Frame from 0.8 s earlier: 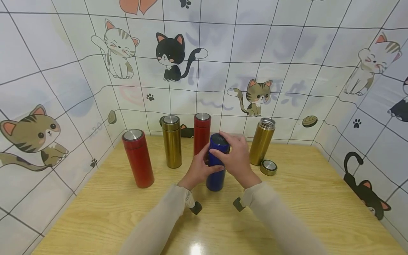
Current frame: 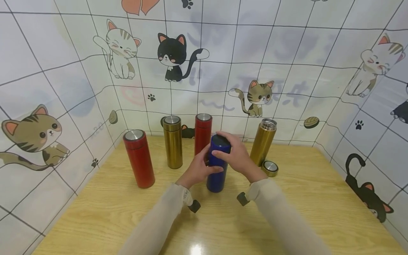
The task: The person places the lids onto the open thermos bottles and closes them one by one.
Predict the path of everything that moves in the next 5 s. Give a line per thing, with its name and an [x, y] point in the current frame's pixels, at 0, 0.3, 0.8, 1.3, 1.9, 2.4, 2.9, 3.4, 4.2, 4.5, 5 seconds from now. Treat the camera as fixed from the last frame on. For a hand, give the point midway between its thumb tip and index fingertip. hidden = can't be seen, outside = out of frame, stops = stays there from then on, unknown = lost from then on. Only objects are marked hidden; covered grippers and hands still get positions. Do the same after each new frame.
blue thermos bottle: [217, 171] [218, 171] [217, 171] [217, 172] [218, 173] [218, 172] [219, 172] [219, 171] [220, 165] [221, 163] [221, 159]
blue thermos lid: [221, 143] [221, 144] [221, 144] [221, 144] [221, 145] [222, 145] [222, 144] [222, 143] [223, 138] [224, 136] [225, 134]
right hand: [217, 142] [218, 144] [217, 144] [217, 143] [219, 143] [219, 144] [219, 143] [219, 142] [227, 135] [230, 138] [233, 142]

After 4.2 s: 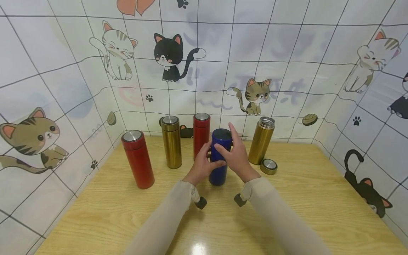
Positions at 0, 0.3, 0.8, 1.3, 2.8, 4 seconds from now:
blue thermos bottle: [219, 164] [219, 162] [219, 159] [219, 157] [220, 153] [219, 150]
blue thermos lid: [221, 137] [222, 135] [223, 133] [222, 132] [222, 129] [222, 126]
left hand: [224, 149] [224, 147] [223, 146] [223, 146] [223, 143] [222, 141]
right hand: [225, 133] [228, 137] [231, 141] [235, 147] [260, 158] [266, 165]

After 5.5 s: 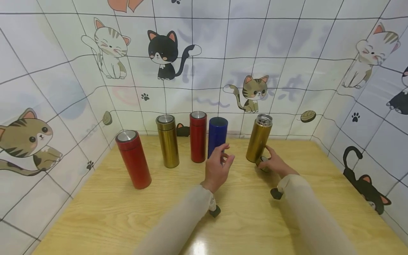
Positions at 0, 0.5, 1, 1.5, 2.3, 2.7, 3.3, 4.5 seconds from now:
gold thermos bottle: [259, 139] [259, 139] [259, 139] [259, 139] [257, 141] [256, 142] [255, 143] [254, 147]
gold thermos lid: [263, 163] [262, 164] [260, 165] [262, 166] [263, 166] [264, 165] [265, 164] [273, 154]
left hand: [233, 149] [240, 153] [245, 145] [252, 143] [256, 145] [256, 144] [256, 145] [254, 150]
right hand: [265, 155] [264, 156] [263, 157] [262, 159] [263, 160] [264, 163] [266, 161] [273, 149]

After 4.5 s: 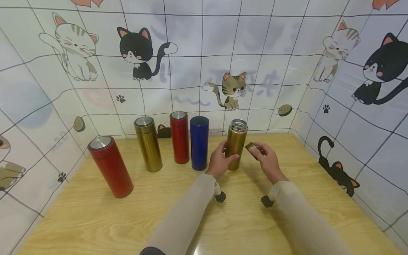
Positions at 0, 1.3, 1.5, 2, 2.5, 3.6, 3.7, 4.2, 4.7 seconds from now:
gold thermos bottle: [236, 145] [235, 150] [235, 151] [234, 153] [233, 155] [232, 157] stops
gold thermos lid: [254, 150] [256, 144] [257, 144] [255, 139] [253, 136] [247, 133] [246, 132] [240, 132] [234, 136]
left hand: [236, 147] [236, 152] [236, 153] [235, 156] [234, 157] [233, 159] [233, 159] stops
right hand: [254, 145] [260, 140] [261, 139] [260, 134] [257, 131] [249, 129] [247, 128] [241, 128] [234, 133]

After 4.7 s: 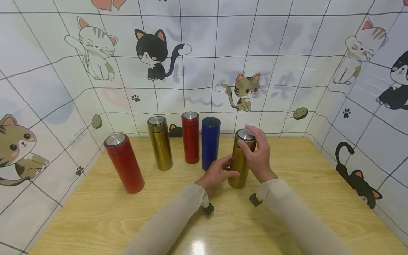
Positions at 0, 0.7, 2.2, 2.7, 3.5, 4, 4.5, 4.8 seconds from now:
left hand: [242, 164] [243, 159] [244, 151] stops

